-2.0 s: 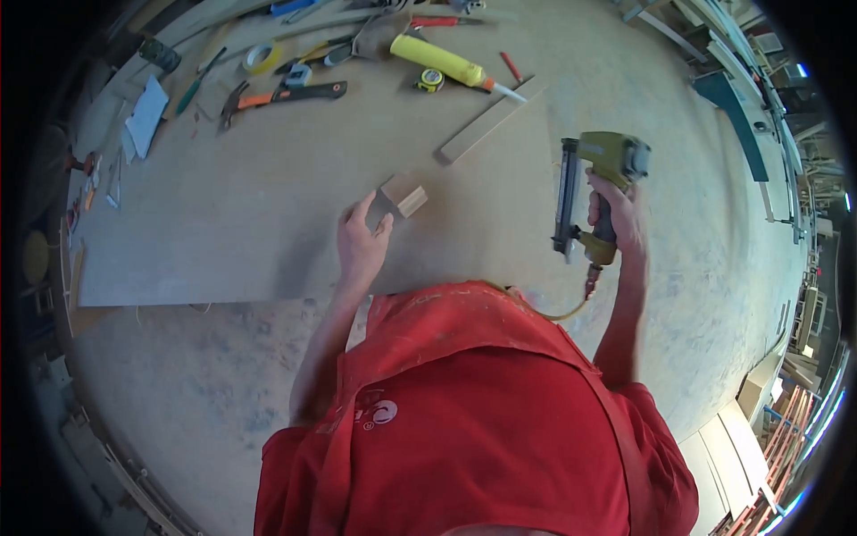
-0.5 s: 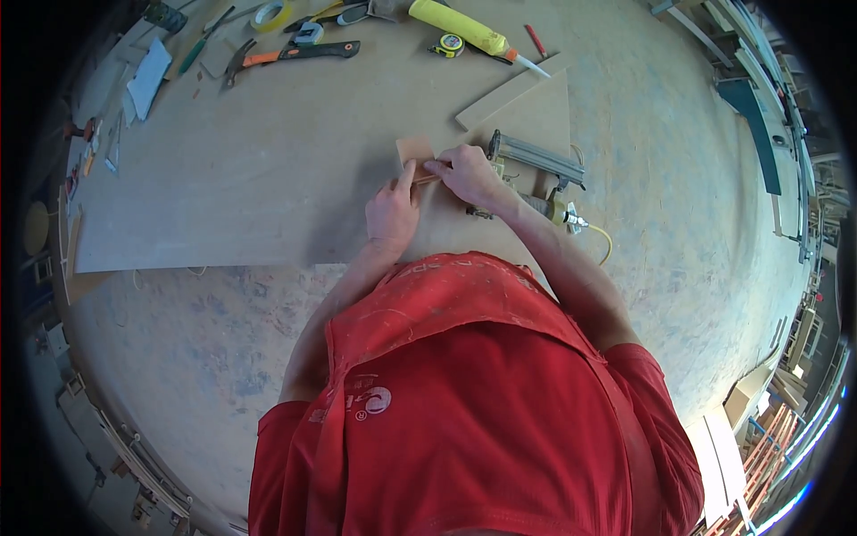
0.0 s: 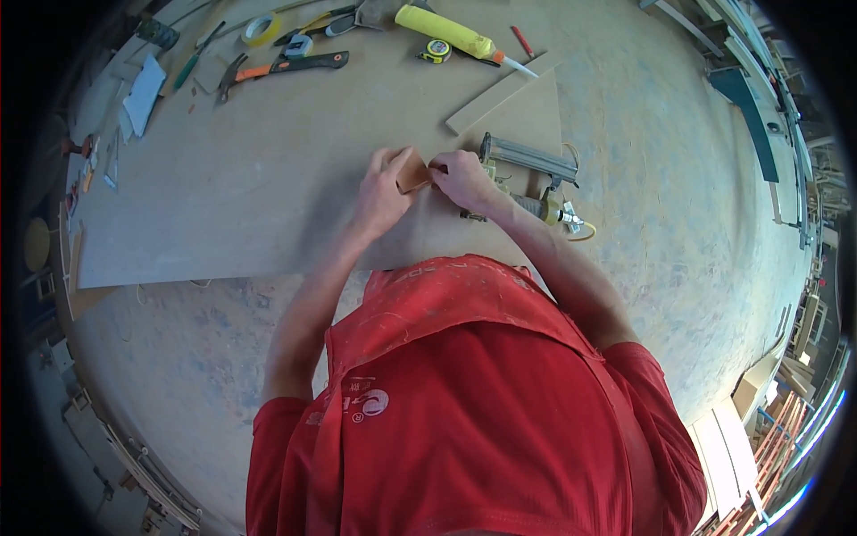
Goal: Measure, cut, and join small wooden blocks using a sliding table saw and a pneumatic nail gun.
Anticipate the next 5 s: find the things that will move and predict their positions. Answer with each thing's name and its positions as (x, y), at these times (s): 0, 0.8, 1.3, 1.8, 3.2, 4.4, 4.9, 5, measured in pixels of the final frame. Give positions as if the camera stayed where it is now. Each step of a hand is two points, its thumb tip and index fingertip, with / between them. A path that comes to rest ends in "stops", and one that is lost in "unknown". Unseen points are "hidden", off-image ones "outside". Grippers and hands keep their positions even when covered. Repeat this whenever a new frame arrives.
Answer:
left hand: (413, 188)/(410, 148) (421, 191)/(401, 161) (415, 198)/(411, 161) (416, 196)/(409, 162) (408, 200)/(410, 172) (408, 201)/(413, 171) (409, 191)/(421, 171) (410, 192)/(423, 173)
right hand: (433, 170)/(433, 169) (426, 174)/(425, 171) (436, 188)/(432, 177) (433, 183)/(435, 183) (431, 177)/(437, 182) (432, 177)/(439, 189) stops

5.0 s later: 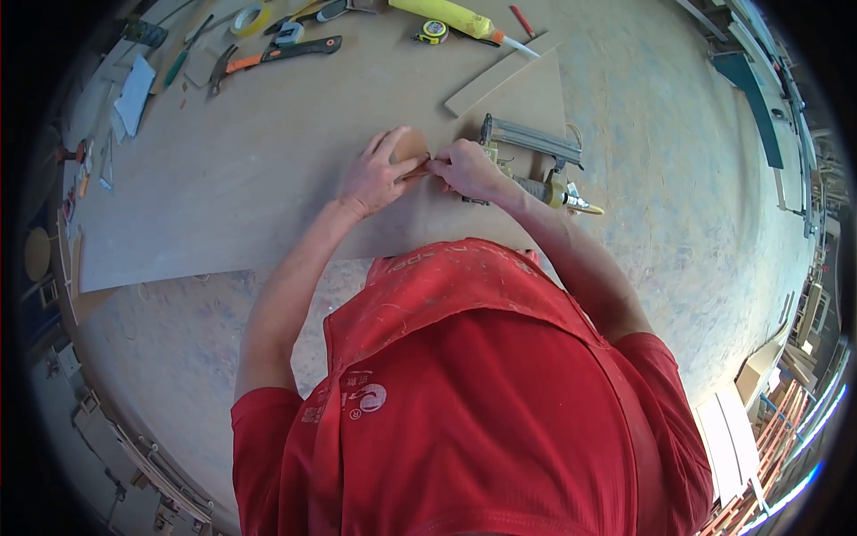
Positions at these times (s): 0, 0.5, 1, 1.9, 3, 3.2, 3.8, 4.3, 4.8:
pneumatic nail gun: (522, 163) (522, 163) (529, 161) (494, 160) (486, 156) (477, 157) (471, 160) (487, 159) (483, 159)
left hand: (409, 177)/(421, 157) (413, 176)/(426, 158) (415, 176)/(427, 158) (419, 175)/(431, 158) (413, 160)/(400, 124) (411, 157)/(404, 124) (412, 155)/(410, 124) (412, 159)/(409, 129) (420, 157)/(417, 150)
right hand: (434, 165)/(439, 174) (510, 197)/(515, 161) (523, 179)/(522, 158) (488, 179)/(496, 178) (481, 174)/(488, 165) (475, 180)/(482, 177) (464, 181)/(473, 174) (484, 181)/(493, 182) (476, 175)/(483, 168)

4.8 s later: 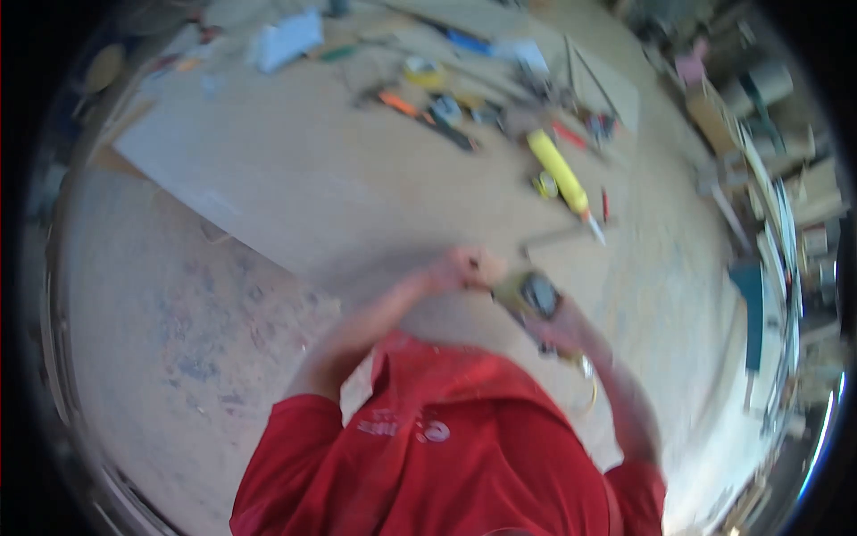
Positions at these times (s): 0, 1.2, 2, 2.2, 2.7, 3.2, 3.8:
pneumatic nail gun: (534, 306) (549, 324) (549, 324) hidden hidden hidden hidden
small wooden block assembly: (487, 269) (488, 347) (577, 439) (589, 450) (564, 508) outside outside
left hand: (490, 280)/(490, 273) (490, 342)/(495, 331) (577, 450)/(583, 416) (592, 458)/(596, 433) (570, 515)/(570, 503) outside outside
right hand: (527, 316)/(531, 312) (499, 365)/(503, 353) (586, 450)/(574, 442) (593, 463)/(581, 455) (570, 513)/(562, 504) outside outside

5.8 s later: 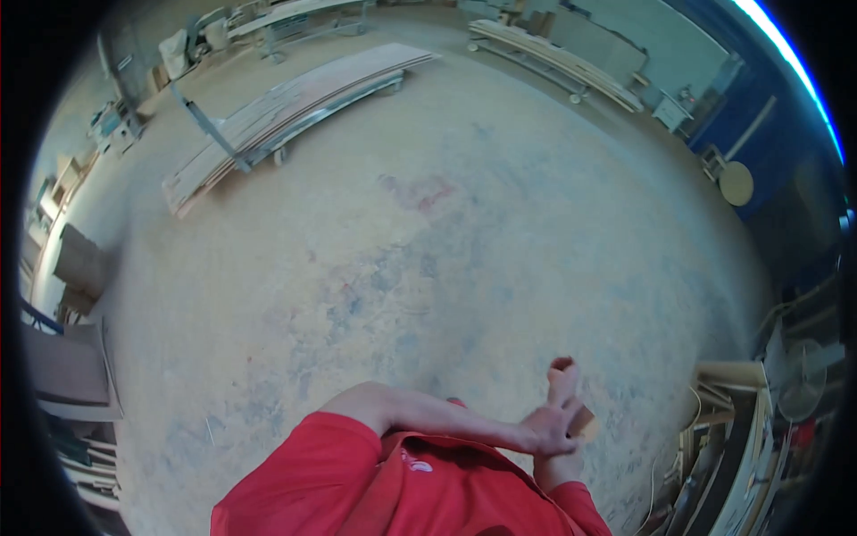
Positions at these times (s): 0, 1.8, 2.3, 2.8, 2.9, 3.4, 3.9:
small wooden block assembly: (580, 422) hidden (428, 65) (441, 50) (443, 48) (452, 38) hidden
left hand: (580, 438)/(581, 390) (412, 161)/(411, 160) (431, 64)/(426, 66) (431, 76)/(435, 83) (433, 83)/(435, 89) (454, 38)/(446, 39) (457, 60)/(455, 64)
right hand: (560, 366)/(557, 365) (525, 114)/(523, 117) (503, 136)/(503, 137) (510, 69)/(510, 71) (510, 64)/(509, 67) (507, 64)/(508, 67) (507, 42)/(507, 44)

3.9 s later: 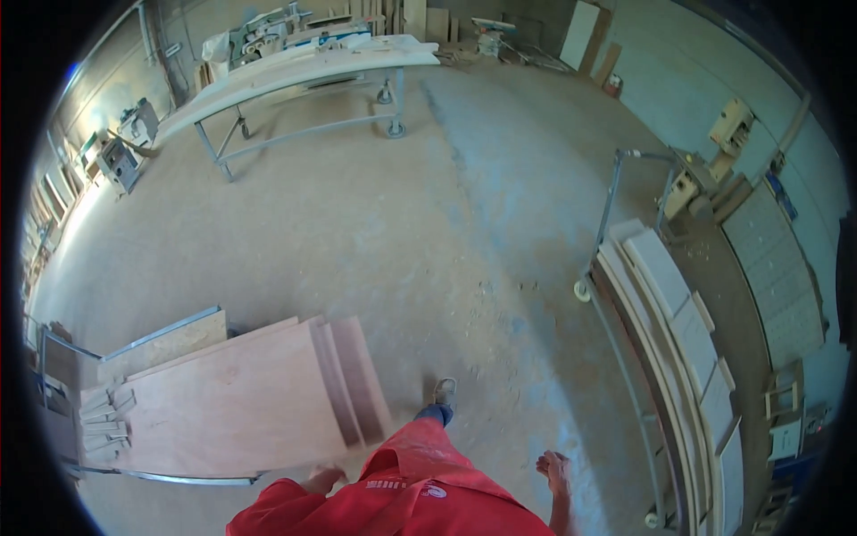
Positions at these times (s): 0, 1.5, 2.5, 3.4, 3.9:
left hand: (342, 484)/(338, 483) (446, 194)/(436, 200) (465, 130)/(464, 133) (505, 69)/(507, 69) (504, 68)/(504, 68)
right hand: (547, 451)/(543, 455) (543, 231)/(544, 234) (542, 126)/(541, 129) (550, 95)/(549, 96) (545, 91)/(546, 91)

